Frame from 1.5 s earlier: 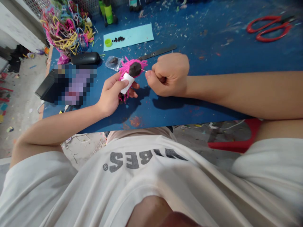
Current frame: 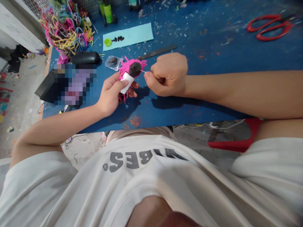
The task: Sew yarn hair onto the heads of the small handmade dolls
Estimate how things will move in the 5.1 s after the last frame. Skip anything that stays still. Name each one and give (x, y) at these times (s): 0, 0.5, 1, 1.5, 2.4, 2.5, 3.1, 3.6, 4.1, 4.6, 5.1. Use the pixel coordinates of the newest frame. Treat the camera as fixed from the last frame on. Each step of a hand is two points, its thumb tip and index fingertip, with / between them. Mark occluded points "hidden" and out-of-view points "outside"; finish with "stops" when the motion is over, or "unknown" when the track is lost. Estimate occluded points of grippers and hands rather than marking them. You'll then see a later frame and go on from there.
left hand: (129, 80)/(131, 80) (130, 78)/(130, 80) (130, 79)/(132, 79) (133, 79)/(134, 76) (137, 81)/(132, 77) (137, 81)/(132, 77) (138, 82)/(132, 75) (138, 83)/(132, 76) (137, 83)/(131, 76) (135, 81)/(131, 75) (130, 78)/(130, 76)

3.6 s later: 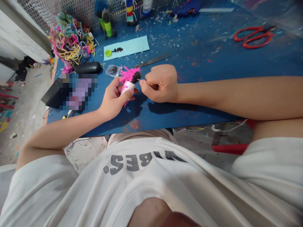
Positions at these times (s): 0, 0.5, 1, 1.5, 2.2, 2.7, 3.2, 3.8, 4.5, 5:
left hand: (136, 89)/(131, 82) (136, 89)/(131, 82) (134, 88)/(131, 82) (129, 85)/(130, 83) (132, 86)/(130, 83) (132, 86)/(130, 84) (133, 85)/(130, 84) (133, 85)/(131, 82) (126, 80)/(127, 85) (130, 85)/(129, 83)
right hand: (139, 83)/(155, 90) (138, 83)/(156, 90) (139, 82)/(154, 90) (139, 83)/(155, 91) (137, 84)/(151, 90) (136, 83)/(151, 91) (137, 84)/(152, 91) (136, 83)/(152, 89) (136, 85)/(153, 91) (135, 86)/(149, 92)

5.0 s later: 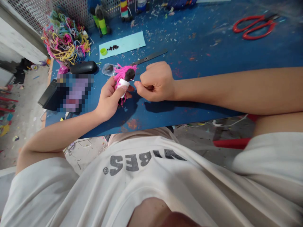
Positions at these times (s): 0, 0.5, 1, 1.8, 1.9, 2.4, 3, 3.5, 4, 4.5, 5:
left hand: (127, 84)/(125, 82) (127, 88)/(127, 80) (127, 88)/(127, 80) (123, 84)/(125, 83) (123, 84)/(125, 83) (125, 85)/(127, 82) (124, 85)/(126, 81) (128, 87)/(126, 80) (127, 86)/(127, 81) (128, 84)/(127, 81) (122, 80)/(124, 83)

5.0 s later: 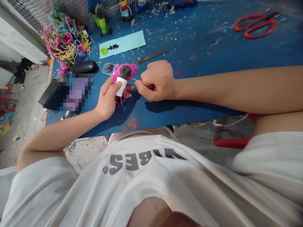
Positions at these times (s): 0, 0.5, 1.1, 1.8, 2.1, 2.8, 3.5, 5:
doll with pink yarn hair and white body: (122, 82) (123, 83) (123, 83) (123, 84) (124, 85) (123, 86) (120, 80) (132, 100)
thin metal needle: (134, 79) (133, 80) (134, 79) (140, 70) hidden hidden hidden (136, 72)
left hand: (122, 79)/(124, 83) (125, 82)/(125, 82) (126, 84)/(125, 81) (123, 82)/(125, 82) (125, 83)/(126, 84) (122, 80)/(124, 89) (120, 79)/(124, 80) (132, 97)/(127, 99)
right hand: (130, 86)/(148, 89) (131, 84)/(146, 90) (132, 81)/(145, 89) (140, 68)/(152, 78) (141, 65)/(145, 74) (138, 72)/(137, 76) (138, 83)/(127, 72) (129, 70)/(135, 61)

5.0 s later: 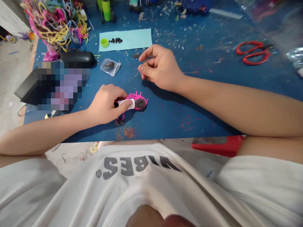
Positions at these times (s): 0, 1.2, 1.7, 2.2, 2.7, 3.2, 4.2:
doll with pink yarn hair and white body: (130, 105) (133, 107) (131, 101) (134, 102) stops
thin metal needle: (138, 74) (142, 77) (146, 81) (154, 81) (148, 89) (144, 91) (144, 94)
left hand: (131, 102)/(125, 102) (134, 110)/(132, 104) (135, 108)/(130, 100) (135, 105)/(134, 100) (134, 103)/(134, 101) (134, 105)/(136, 100) (130, 102)/(136, 98)
right hand: (132, 72)/(138, 61) (140, 65)/(155, 72) (139, 81)/(153, 85) (147, 74)/(166, 81) (139, 89)/(166, 85) (132, 93)/(154, 89) (134, 95)/(154, 91)

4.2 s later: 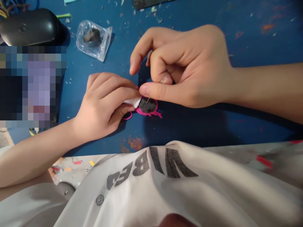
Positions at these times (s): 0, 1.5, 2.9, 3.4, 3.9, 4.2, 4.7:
doll with pink yarn hair and white body: (138, 103) (138, 101) (137, 100) (128, 97) (131, 100) (131, 104) (130, 99)
thin metal needle: (154, 92) (152, 88) (155, 73) (135, 58) (143, 56) (145, 61) (144, 72)
left hand: (132, 104)/(140, 97) (136, 105)/(138, 97) (135, 105)/(139, 95) (124, 105)/(132, 95) (125, 108)/(132, 99) (123, 112)/(130, 100) (123, 108)/(130, 104)
right hand: (138, 93)/(172, 86) (136, 89)/(167, 86) (138, 59)/(185, 62) (135, 43)/(162, 50) (132, 46)/(169, 54) (120, 45)/(159, 58) (134, 58)/(174, 69)

